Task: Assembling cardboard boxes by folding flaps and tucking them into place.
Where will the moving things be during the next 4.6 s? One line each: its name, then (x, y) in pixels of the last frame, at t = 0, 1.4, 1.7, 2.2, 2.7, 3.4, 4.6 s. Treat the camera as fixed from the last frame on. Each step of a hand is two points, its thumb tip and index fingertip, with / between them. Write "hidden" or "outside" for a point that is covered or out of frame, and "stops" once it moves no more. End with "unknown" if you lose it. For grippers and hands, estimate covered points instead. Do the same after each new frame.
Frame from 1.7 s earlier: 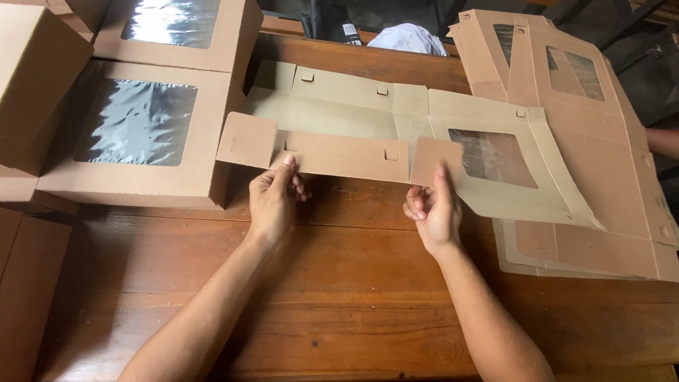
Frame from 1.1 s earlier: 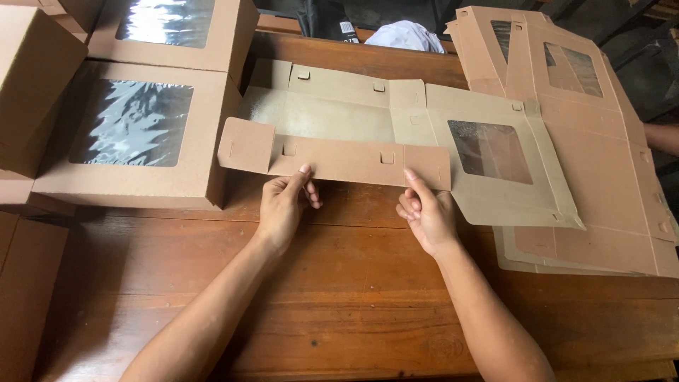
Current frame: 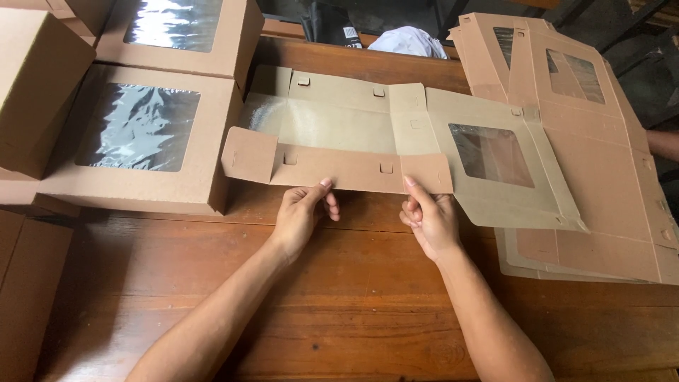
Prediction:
unfolded cardboard box with window and bent side flaps: (412, 133) (407, 128) (408, 128) (408, 128) (410, 129) (412, 132) (426, 177)
left hand: (328, 180)/(335, 203) (327, 178)/(334, 201) (328, 178)/(335, 202) (328, 177)/(334, 200) (328, 178)/(335, 201) (326, 180)/(334, 203) (323, 180)/(321, 197)
right hand: (406, 179)/(407, 208) (440, 168)/(438, 200) (442, 167)/(437, 198) (439, 172)/(433, 197) (420, 174)/(419, 202) (401, 180)/(397, 203) (363, 272)/(345, 234)

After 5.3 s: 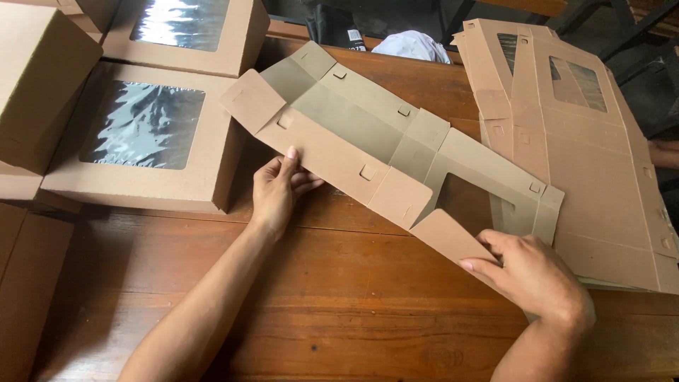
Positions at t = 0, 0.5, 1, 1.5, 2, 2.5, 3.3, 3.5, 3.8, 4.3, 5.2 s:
unfolded cardboard box with window and bent side flaps: (408, 168) (396, 164) (379, 158) (365, 158) (389, 181) (402, 177) (401, 177) (400, 176) stops
left hand: (292, 149)/(300, 167) (350, 192)/(323, 142) (327, 172)/(320, 195) (301, 171)/(302, 185) (329, 184)/(314, 179) (332, 210)/(331, 194) (334, 222)/(327, 191) (338, 240)/(330, 190) (330, 242)/(326, 204) (325, 242)/(318, 214) (348, 268)/(313, 248)
right hand: (464, 264)/(498, 267) (395, 279)/(384, 225) (339, 275)/(341, 217) (438, 194)/(457, 173) (335, 281)/(330, 221) (342, 262)/(343, 206) (340, 258)/(344, 211) (341, 256)/(345, 211) (339, 256)/(343, 208) stops

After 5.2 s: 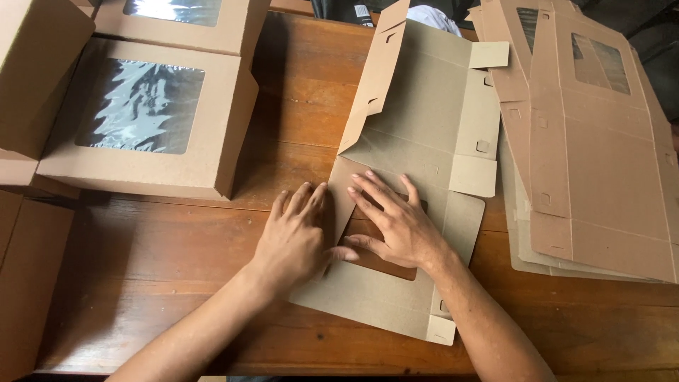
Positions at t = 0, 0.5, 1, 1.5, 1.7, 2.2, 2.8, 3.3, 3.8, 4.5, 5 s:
unfolded cardboard box with window and bent side flaps: (408, 157) (407, 156) (407, 155) (405, 154) (405, 152) (382, 112) stops
left hand: (353, 257)/(316, 236) (322, 259)/(325, 204) (319, 267)/(329, 188) (317, 281)/(330, 196) (318, 276)/(330, 191) (321, 223)/(315, 167) (331, 229)/(312, 179) (337, 240)/(312, 204) (323, 238)/(306, 223) (358, 274)/(316, 240) (315, 197)/(311, 176)
right hand: (345, 243)/(348, 192) (355, 235)/(357, 194) (354, 238)/(357, 194) (354, 239)/(356, 194) (357, 236)/(358, 189) (412, 189)/(431, 158) (408, 190)/(427, 162) stops

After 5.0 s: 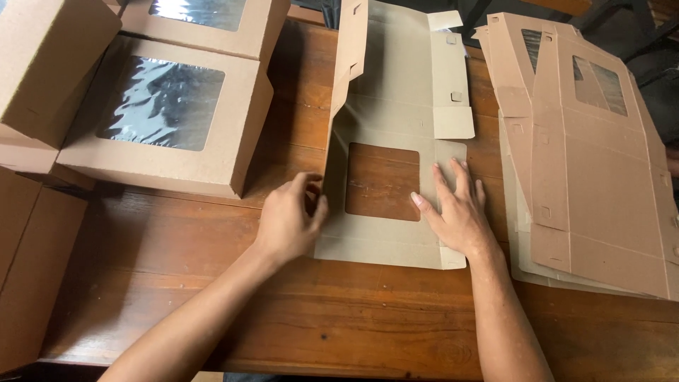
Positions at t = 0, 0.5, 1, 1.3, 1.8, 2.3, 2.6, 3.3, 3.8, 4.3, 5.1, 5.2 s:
unfolded cardboard box with window and bent side flaps: (390, 117) (394, 112) (370, 113) (372, 112) (370, 120) (386, 136) (384, 138) (386, 139) (386, 141) (387, 136) stops
left hand: (325, 200)/(321, 179) (307, 185)/(308, 154) (341, 206)/(336, 183) (337, 211)/(338, 187) (331, 194)/(333, 204) (357, 236)/(346, 222) (331, 237)/(331, 201) (340, 249)/(327, 177) (339, 247)/(333, 175) (343, 238)/(334, 167) (343, 235)/(333, 175) (347, 232)/(332, 176)
right hand: (413, 195)/(433, 169) (423, 184)/(445, 165) (421, 185)/(432, 162) (420, 189)/(435, 160) (412, 202)/(432, 169) (335, 285)/(335, 220) (331, 282)/(334, 219) (331, 276)/(335, 221) (331, 276)/(340, 224) (330, 262)/(336, 210) stops

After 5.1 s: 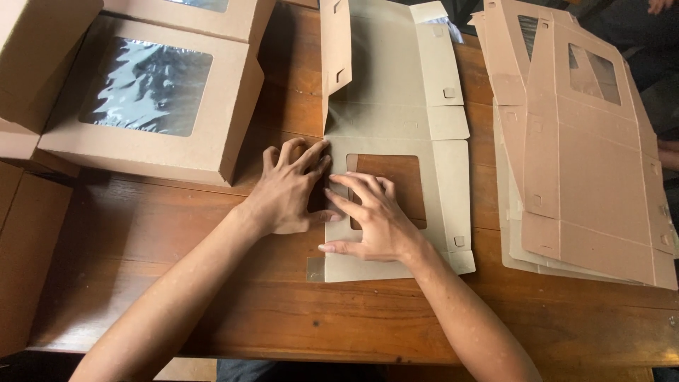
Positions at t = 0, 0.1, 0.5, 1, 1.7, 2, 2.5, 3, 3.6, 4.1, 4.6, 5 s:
left hand: (335, 223)/(325, 163) (339, 219)/(325, 163) (335, 236)/(328, 160) (333, 239)/(328, 160) (338, 264)/(330, 162) (337, 264)/(329, 162) (337, 265)/(331, 161) (336, 202)/(331, 158) (336, 211)/(332, 157) (336, 211)/(332, 157) (330, 215)/(331, 159) (330, 218)/(330, 159)
right hand: (323, 252)/(327, 195) (323, 253)/(327, 198) (325, 250)/(329, 205) (328, 257)/(331, 218) (327, 276)/(326, 235) (330, 279)/(324, 238) (335, 286)/(329, 250) (338, 291)/(325, 260) (339, 294)/(325, 265) (339, 285)/(324, 252) (333, 272)/(328, 247) (332, 259)/(330, 237)

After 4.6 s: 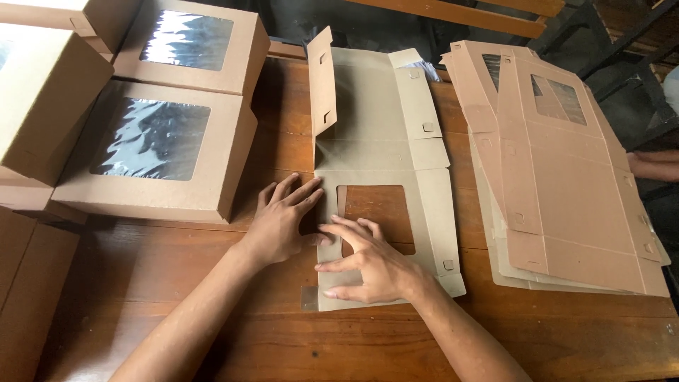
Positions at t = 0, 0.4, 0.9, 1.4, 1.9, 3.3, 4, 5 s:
left hand: (324, 245)/(322, 192) (324, 247)/(321, 192) (323, 247)/(319, 191) (322, 245)/(319, 191) (323, 242)/(324, 203) (319, 232)/(317, 187) (314, 234)/(316, 187) (312, 235)/(315, 195)
right hand: (328, 300)/(322, 275) (327, 287)/(324, 265) (328, 286)/(321, 259) stops

